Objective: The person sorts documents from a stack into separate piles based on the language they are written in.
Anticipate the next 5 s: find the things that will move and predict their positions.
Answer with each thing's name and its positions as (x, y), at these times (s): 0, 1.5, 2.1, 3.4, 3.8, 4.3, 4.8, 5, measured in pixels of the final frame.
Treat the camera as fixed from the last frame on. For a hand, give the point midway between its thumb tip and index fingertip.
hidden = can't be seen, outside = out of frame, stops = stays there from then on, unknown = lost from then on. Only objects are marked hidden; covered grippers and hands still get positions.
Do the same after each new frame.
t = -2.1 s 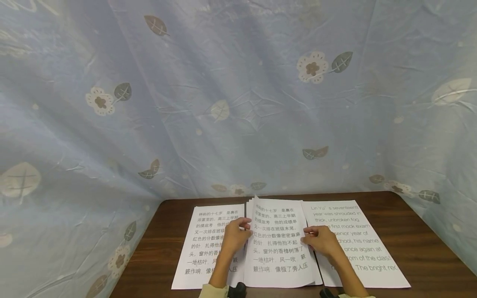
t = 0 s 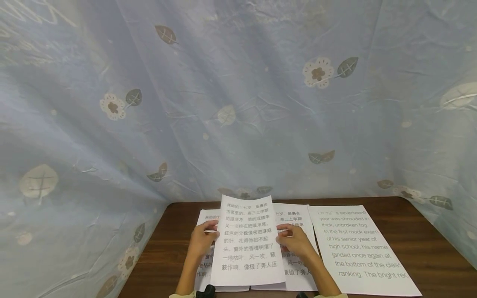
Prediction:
white sheet with Chinese text: (247, 238) (218, 244) stops
left hand: (218, 227) (191, 233) (192, 235) (194, 230) (215, 226) (236, 224) (250, 225) (252, 226)
right hand: (276, 233) (246, 237) (247, 238) (258, 236) (282, 234) (306, 234) (316, 235) (316, 237)

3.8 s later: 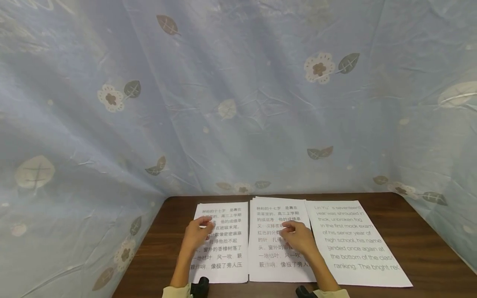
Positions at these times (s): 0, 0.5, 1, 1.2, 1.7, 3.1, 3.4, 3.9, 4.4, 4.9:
white sheet with Chinese text: (282, 237) (282, 237) (282, 237) (282, 237) (283, 237) (281, 237) (280, 236) (271, 233) (256, 235) (241, 237)
left hand: (213, 220) (235, 218) (248, 219) (250, 220) (251, 223) (254, 222) (251, 221) (240, 220) (226, 221) (212, 223)
right hand: (280, 228) (303, 229) (313, 229) (312, 231) (311, 234) (306, 229) (305, 228) (297, 226) (283, 228) (269, 230)

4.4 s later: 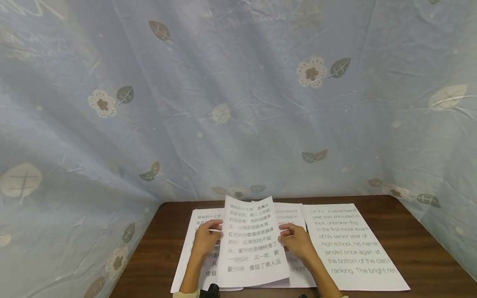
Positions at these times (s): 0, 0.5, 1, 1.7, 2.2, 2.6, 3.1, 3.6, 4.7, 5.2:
white sheet with Chinese text: (252, 240) (236, 242) (224, 244) (214, 244) stops
left hand: (221, 226) (207, 228) (195, 230) (186, 232) (186, 234) (185, 234) (186, 230) (206, 225) (245, 223) (248, 226)
right hand: (278, 232) (264, 234) (251, 236) (242, 238) (242, 240) (242, 240) (247, 237) (279, 228) (310, 231) (307, 235)

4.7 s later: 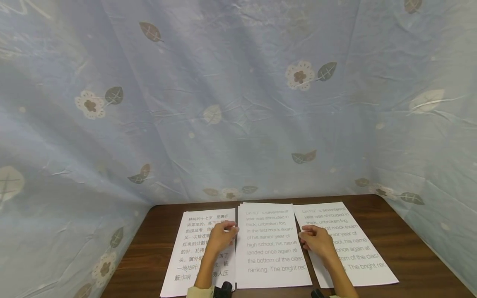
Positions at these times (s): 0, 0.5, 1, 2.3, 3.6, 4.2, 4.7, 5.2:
white sheet with English text: (271, 243) (271, 243) (271, 242) (270, 241) (295, 240) (319, 240) (333, 241) (339, 244)
left hand: (237, 225) (239, 227) (239, 229) (241, 226) (263, 224) (285, 224) (297, 226) (303, 227)
right hand: (300, 230) (298, 235) (296, 236) (295, 231) (322, 229) (347, 230) (361, 231) (366, 234)

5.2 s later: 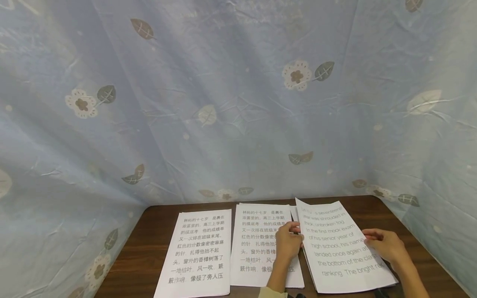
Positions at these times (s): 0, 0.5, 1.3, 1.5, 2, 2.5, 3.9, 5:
left hand: (300, 229) (300, 228) (264, 221) (253, 222) (235, 224) (231, 226) (236, 231) (237, 229)
right hand: (363, 235) (363, 235) (332, 229) (322, 231) (300, 232) (292, 233) stops

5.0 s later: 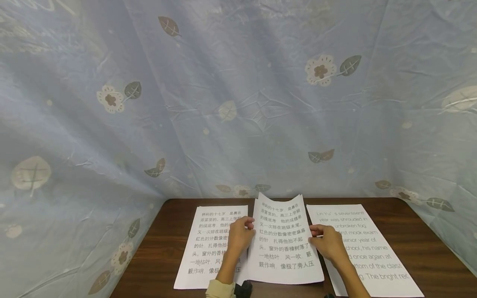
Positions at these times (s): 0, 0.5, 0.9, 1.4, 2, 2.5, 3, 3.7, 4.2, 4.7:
white sheet with Chinese text: (283, 239) (283, 237) (282, 236) (281, 239) (279, 238) (268, 234) (251, 235) (230, 240) (220, 242) (218, 242)
left hand: (254, 225) (252, 224) (252, 222) (254, 225) (252, 223) (239, 222) (223, 224) (202, 228) (192, 229) (191, 231)
right hand: (308, 233) (308, 231) (308, 230) (307, 231) (306, 230) (295, 229) (279, 231) (259, 236) (248, 237) (246, 238)

